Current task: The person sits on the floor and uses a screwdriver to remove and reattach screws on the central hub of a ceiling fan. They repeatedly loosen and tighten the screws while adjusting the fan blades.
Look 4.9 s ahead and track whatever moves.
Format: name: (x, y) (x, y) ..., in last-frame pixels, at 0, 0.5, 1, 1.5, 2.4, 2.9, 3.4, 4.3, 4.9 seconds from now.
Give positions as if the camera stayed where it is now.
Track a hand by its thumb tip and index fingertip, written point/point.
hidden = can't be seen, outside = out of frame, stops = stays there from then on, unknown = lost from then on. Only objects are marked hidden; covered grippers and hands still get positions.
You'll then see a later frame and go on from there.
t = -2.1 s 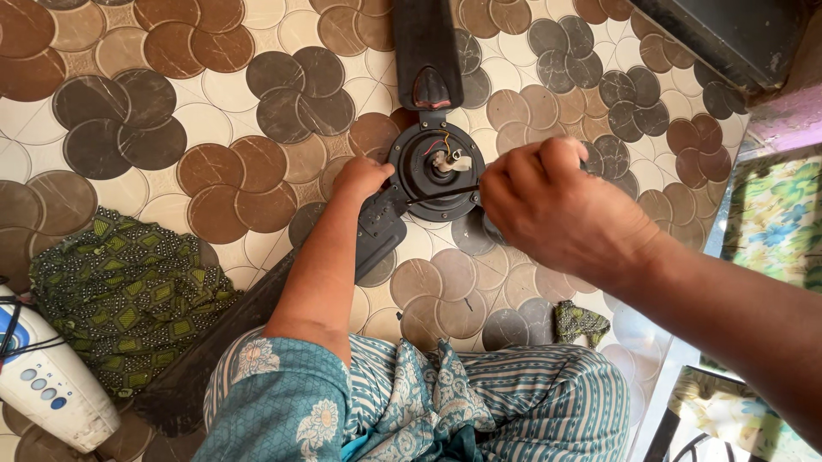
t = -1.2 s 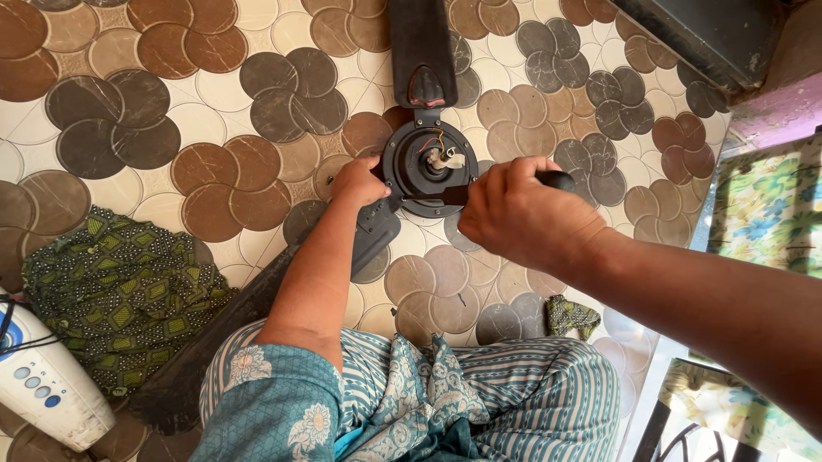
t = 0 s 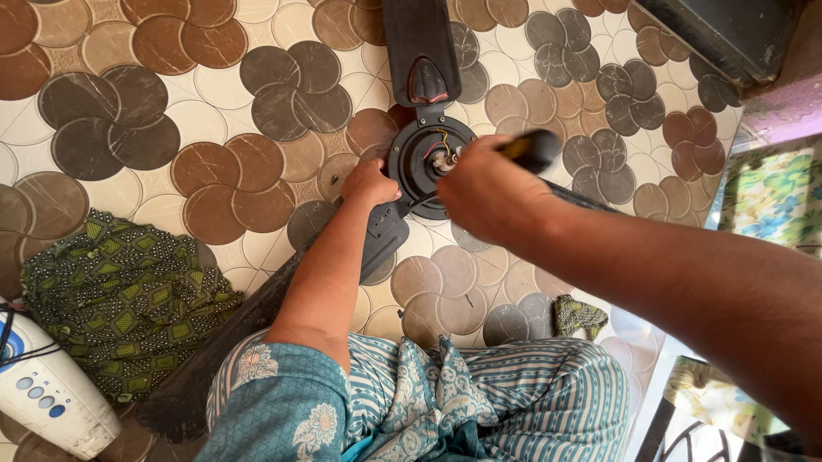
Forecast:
long tool with black and yellow handle: (507, 157) (506, 218) (520, 227) (514, 221) (561, 230) (553, 227) (551, 232) (539, 241) (532, 246)
right hand: (482, 205)/(490, 183) (472, 225)/(474, 200) (470, 236)/(478, 218) (462, 230)/(465, 212) (481, 219)/(467, 202) (485, 230)/(447, 206) (485, 233)/(449, 206) (447, 220)/(451, 217) (444, 228)/(447, 223)

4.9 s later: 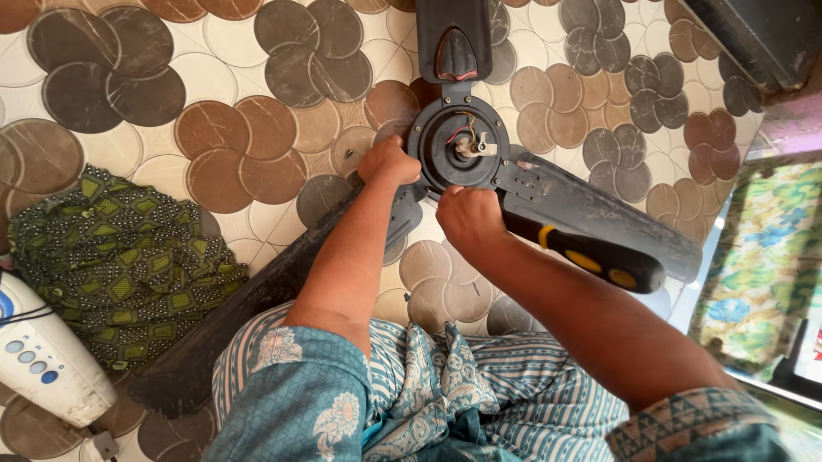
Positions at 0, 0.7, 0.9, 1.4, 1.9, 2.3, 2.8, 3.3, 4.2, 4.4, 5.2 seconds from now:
long tool with black and yellow handle: (546, 236) (568, 252) (571, 243) (572, 245) (578, 250) (573, 246) (554, 233) (555, 261) (569, 277) (569, 276) (555, 268)
small dark screw: (349, 154) (349, 154) (349, 154) (349, 154) (349, 154) (349, 154) hidden hidden (348, 122) (362, 129) (423, 158)
left hand: (408, 175)/(397, 145) (404, 173)/(395, 146) (409, 174)/(397, 146) (411, 175)/(397, 146) (412, 175)/(398, 146) (412, 175)/(397, 146) (410, 175)/(396, 147) (409, 176)/(398, 146) (353, 138)/(346, 128) (357, 134)/(354, 130) (405, 158)/(412, 155)
right hand: (458, 210)/(461, 205) (472, 218)/(459, 197) (471, 213)/(462, 200) (469, 211)/(466, 202) (472, 212)/(468, 201) (472, 212)/(464, 200) (458, 211)/(462, 199) (453, 207)/(458, 207) (483, 216)/(475, 210) (483, 215)/(478, 208) (481, 210)/(477, 204)

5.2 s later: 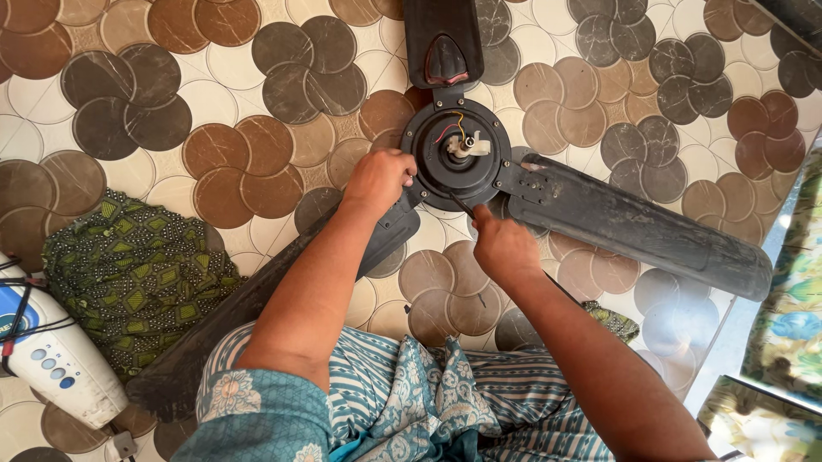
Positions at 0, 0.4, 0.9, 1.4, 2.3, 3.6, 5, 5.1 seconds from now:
long tool with black and yellow handle: (560, 287) (574, 294) (575, 292) (567, 276) (571, 198) (577, 136) (572, 132) (582, 130)
left hand: (402, 176)/(409, 173) (417, 183)/(408, 178) (408, 191)/(416, 174) (407, 192)/(418, 169) (412, 200)/(397, 162) (416, 201)/(406, 162) stops
right hand: (479, 226)/(477, 220) (470, 225)/(467, 220) (467, 220)/(467, 217) (477, 218)/(454, 190) (453, 197)/(445, 182) (455, 184)/(444, 175) (440, 187)/(443, 182) (444, 184)/(446, 178)

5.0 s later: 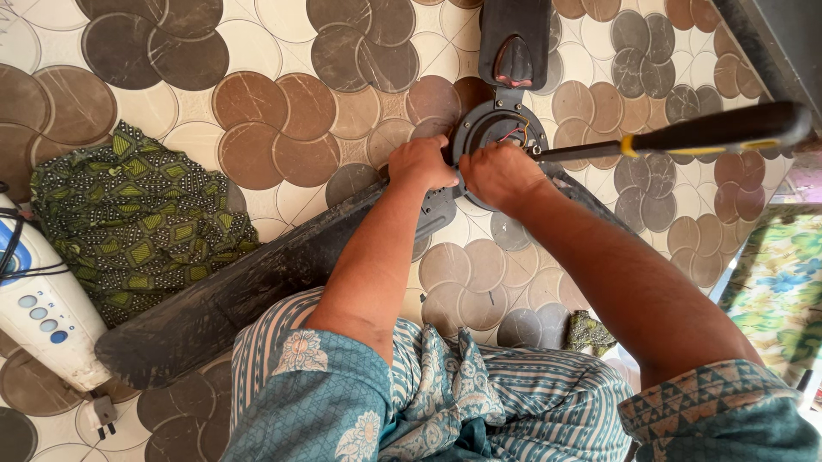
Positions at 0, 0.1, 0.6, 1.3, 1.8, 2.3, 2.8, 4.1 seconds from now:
long tool with black and yellow handle: (625, 146) (634, 146) (636, 155) (645, 151) (639, 140) (646, 167) (647, 188) (646, 162)
right hand: (478, 174)/(481, 170) (482, 172)/(484, 166) (486, 176)/(487, 171) (497, 173)/(489, 169) (492, 174)/(491, 171) (489, 177)/(483, 165) (491, 172)/(490, 162) (495, 177)/(489, 170)

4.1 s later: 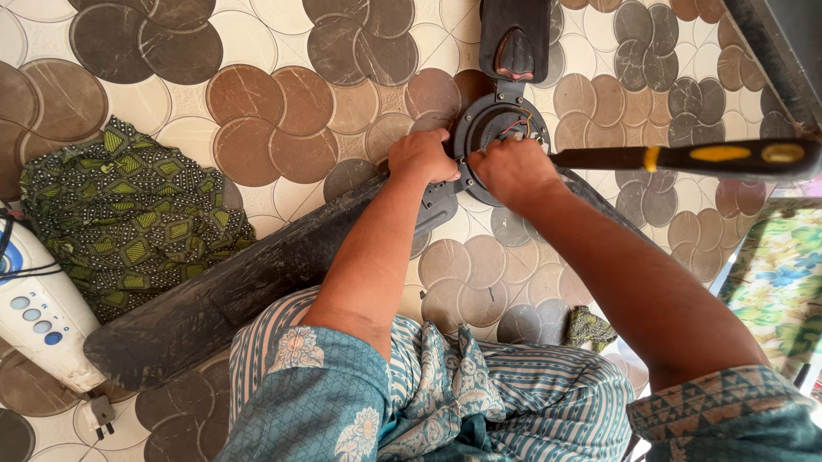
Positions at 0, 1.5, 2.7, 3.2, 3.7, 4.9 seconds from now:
long tool with black and yellow handle: (645, 158) (613, 245) (642, 161) (640, 190) (630, 197) (646, 162)
right hand: (493, 172)/(487, 165) (493, 179)/(486, 162) (484, 173)/(480, 167) (488, 169)/(482, 156) (474, 167)/(479, 155) (493, 171)/(480, 164)

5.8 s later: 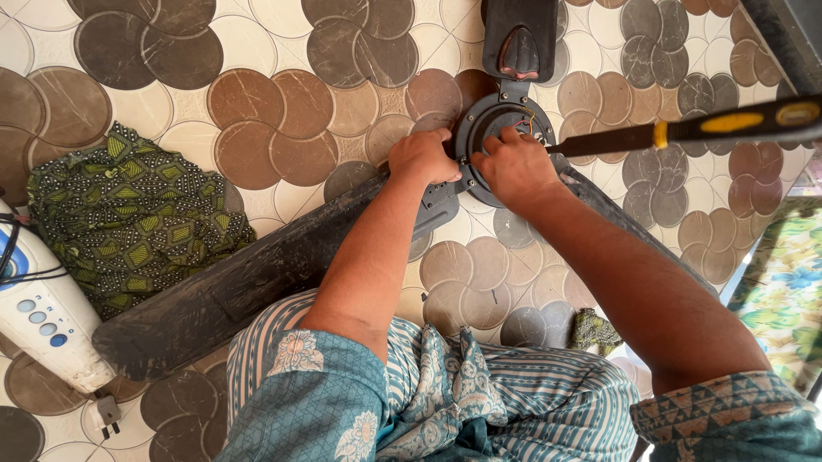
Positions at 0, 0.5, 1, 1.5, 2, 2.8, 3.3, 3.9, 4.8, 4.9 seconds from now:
long tool with black and yellow handle: (652, 136) (638, 158) (640, 186) (646, 193) (642, 173) (640, 147) (635, 185) (647, 161) stops
right hand: (492, 171)/(485, 166) (481, 168)/(480, 163) (480, 173)/(479, 167) (485, 167)/(484, 157) (484, 171)/(480, 168) (481, 172)/(479, 168) (478, 160)/(486, 144) (492, 172)/(485, 163) stops

